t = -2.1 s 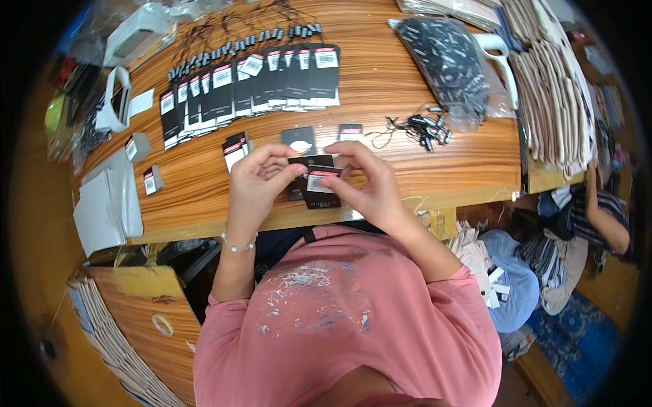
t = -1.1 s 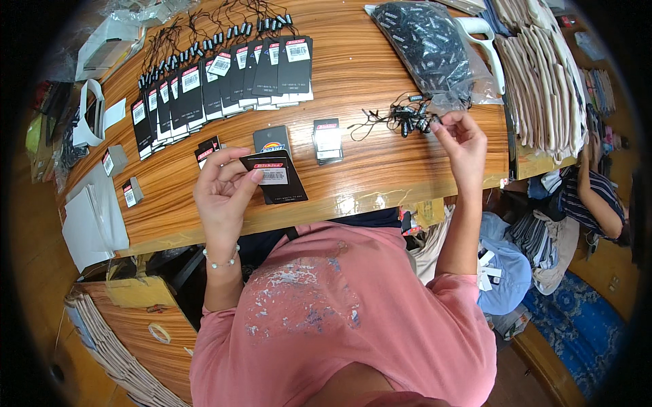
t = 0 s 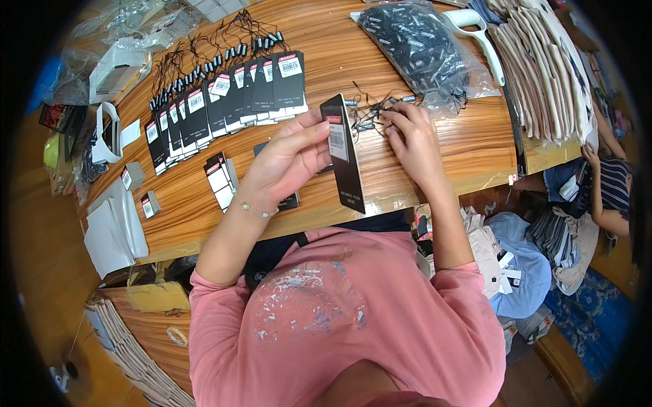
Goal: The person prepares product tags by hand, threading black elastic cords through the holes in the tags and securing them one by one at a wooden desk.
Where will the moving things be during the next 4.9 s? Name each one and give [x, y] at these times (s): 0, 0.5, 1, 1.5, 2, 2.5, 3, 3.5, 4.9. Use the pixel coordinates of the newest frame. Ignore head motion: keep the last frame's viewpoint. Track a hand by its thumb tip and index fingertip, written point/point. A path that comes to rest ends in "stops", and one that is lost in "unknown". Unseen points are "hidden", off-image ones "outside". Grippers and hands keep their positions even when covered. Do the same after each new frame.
black hang tag set with barcode label: [344, 153] [366, 197] [351, 193] [306, 155] [317, 157] [328, 155] [330, 156] [336, 146] hidden
black cord with plastic seal: [387, 115] [353, 141] [371, 138] [341, 150] [334, 143] [334, 184] [337, 185] [341, 189] hidden
left hand: [321, 125]/[334, 112] [356, 179]/[361, 166] [338, 178]/[342, 160] [296, 154]/[285, 125] [307, 157]/[301, 132] [322, 161]/[322, 138] [323, 163]/[326, 135] [328, 158]/[333, 134] [355, 239]/[367, 234]
right hand: [392, 128]/[389, 114] [371, 129]/[356, 130] [400, 102]/[387, 105] [342, 155]/[344, 152] [335, 149]/[340, 147] [339, 142]/[342, 151] [341, 145]/[346, 149] [348, 137]/[347, 141] [363, 214]/[357, 210]

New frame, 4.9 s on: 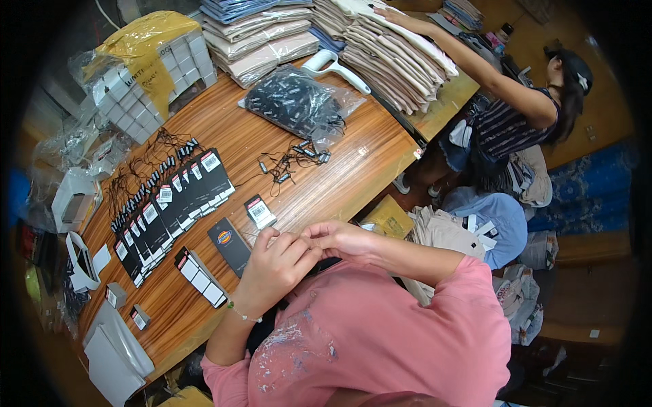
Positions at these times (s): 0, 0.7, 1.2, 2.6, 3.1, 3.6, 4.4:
black hang tag set with barcode label: hidden hidden [274, 277] [274, 243] [277, 258] [281, 252] [278, 245]
black cord with plastic seal: hidden hidden [263, 246] hidden [284, 244] [284, 245] hidden
dark Dickies logo tag: [230, 245] [230, 245] [230, 245] [234, 232] [251, 251] [247, 245] [253, 243]
long tag with white panels: [201, 278] [201, 278] [201, 278] [193, 287] [245, 224] [242, 224] [253, 222]
left hand: [306, 260]/[312, 251] [307, 250]/[317, 234] [275, 280]/[265, 259] [181, 274]/[172, 270] [245, 248]/[229, 226] [243, 240]/[228, 226] [255, 237]/[242, 228]
right hand: [306, 244]/[301, 243] [323, 184]/[319, 184] [245, 208]/[240, 207] [232, 220]/[234, 203] [257, 223]/[259, 218] [267, 221]/[258, 214] [264, 224]/[258, 220]

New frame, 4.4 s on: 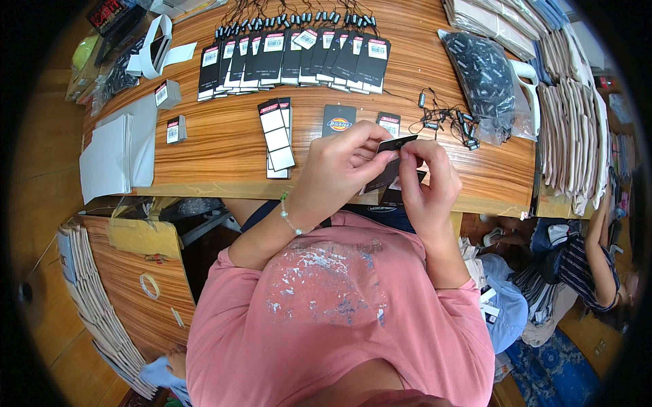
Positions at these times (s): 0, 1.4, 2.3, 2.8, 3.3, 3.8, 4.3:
black hang tag set with barcode label: [403, 185] [398, 198] [416, 169] [421, 174] [424, 171] [420, 172] [400, 130]
dark Dickies logo tag: [387, 163] [417, 147] hidden hidden hidden hidden hidden
long tag with white panels: [396, 142] [415, 153] hidden hidden hidden hidden [375, 119]
left hand: [389, 157]/[384, 138] [404, 176]/[413, 163] [402, 179]/[409, 164] [405, 183]/[411, 168] [406, 182]/[410, 167] [405, 181]/[411, 168] [403, 187]/[421, 176]
right hand: [407, 154]/[410, 149] [425, 166]/[441, 161] [420, 183]/[434, 164] [419, 181]/[424, 154] [419, 176]/[420, 151] [420, 175]/[416, 158] [435, 170]/[425, 157]

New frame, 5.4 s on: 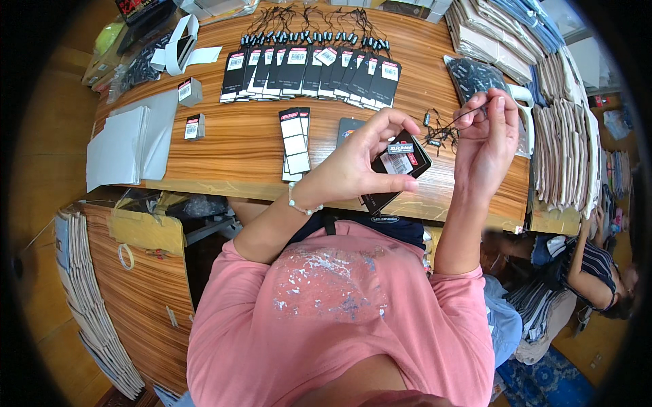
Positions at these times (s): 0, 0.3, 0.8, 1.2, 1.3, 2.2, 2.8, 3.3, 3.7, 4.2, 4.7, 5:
black hang tag set with barcode label: [399, 168] [392, 167] [387, 154] [397, 145] [405, 141] [414, 134] [442, 132] [423, 159] [414, 154] [422, 138] [423, 139] [416, 123]
black cord with plastic seal: [407, 146] [404, 141] [385, 120] [382, 121] [378, 120] [400, 129] [394, 123] [372, 113] [408, 140] hidden hidden hidden
left hand: [416, 189]/[417, 132] [410, 169]/[409, 124] [397, 129]/[392, 105] [386, 125]/[383, 115] [388, 127]/[380, 111] [386, 138]/[385, 122] [363, 130]/[364, 121] [331, 97]/[329, 89] [393, 141]/[388, 160] [392, 155]/[377, 159] [410, 147]/[411, 133] [403, 149]/[408, 139]
right hand: [505, 103]/[492, 90] [502, 101]/[490, 90] [407, 134]/[418, 116] [410, 132]/[417, 118] [419, 127]/[426, 115] [451, 120]/[451, 113] [457, 124]/[460, 112] [433, 132]/[434, 118] [421, 134]/[421, 125] [438, 130]/[441, 123] [434, 138]/[448, 131] [423, 146]/[428, 137]

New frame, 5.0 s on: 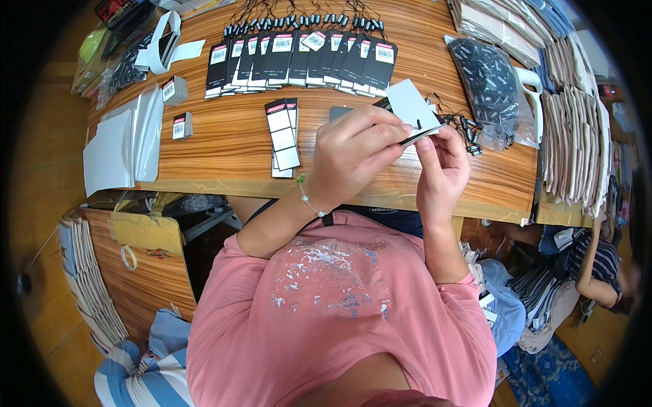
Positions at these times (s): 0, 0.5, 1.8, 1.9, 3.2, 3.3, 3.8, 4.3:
black hang tag set with barcode label: [412, 114] [410, 125] [415, 149] [414, 150] [415, 163] [417, 167] [412, 171] [411, 174]
long tag with white panels: [410, 106] [400, 116] [411, 153] [410, 153] [382, 174] [382, 179] [369, 200] [370, 206]
left hand: [398, 143]/[402, 133] [401, 155]/[404, 142] [393, 172]/[396, 157] [392, 171]/[395, 156] [395, 208]/[397, 156] [398, 207]/[401, 153] [399, 187]/[400, 150] [398, 189]/[395, 156]
right hand: [420, 140]/[426, 129] [428, 137]/[425, 127] [422, 158]/[430, 154] [421, 158]/[428, 154] [402, 187]/[422, 177] [402, 188]/[422, 178] [400, 198]/[416, 185] [393, 216]/[409, 151]

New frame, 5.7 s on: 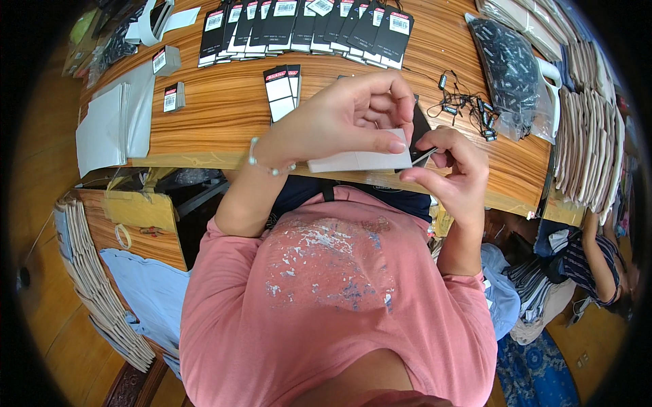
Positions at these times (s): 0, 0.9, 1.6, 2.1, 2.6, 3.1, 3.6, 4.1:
black hang tag set with barcode label: [421, 137] [418, 115] [413, 165] [410, 160] [401, 140] [393, 137] [409, 134] [408, 140]
long tag with white panels: [362, 156] [384, 149] [372, 165] [377, 149] [393, 165] [397, 197] [391, 165] [388, 156]
left hand: [402, 148]/[406, 118] [401, 158]/[401, 137] [400, 155]/[407, 137] [399, 168]/[395, 139] [392, 173]/[372, 161] [383, 200]/[370, 184] [409, 193]/[406, 159] [401, 157]/[400, 143]
right hand: [399, 173]/[420, 146] [421, 156]/[421, 145] [410, 168]/[412, 162] [413, 172]/[414, 167] [414, 181]/[416, 175] [415, 204]/[416, 193] [419, 176]/[421, 170] [418, 165]/[421, 158]

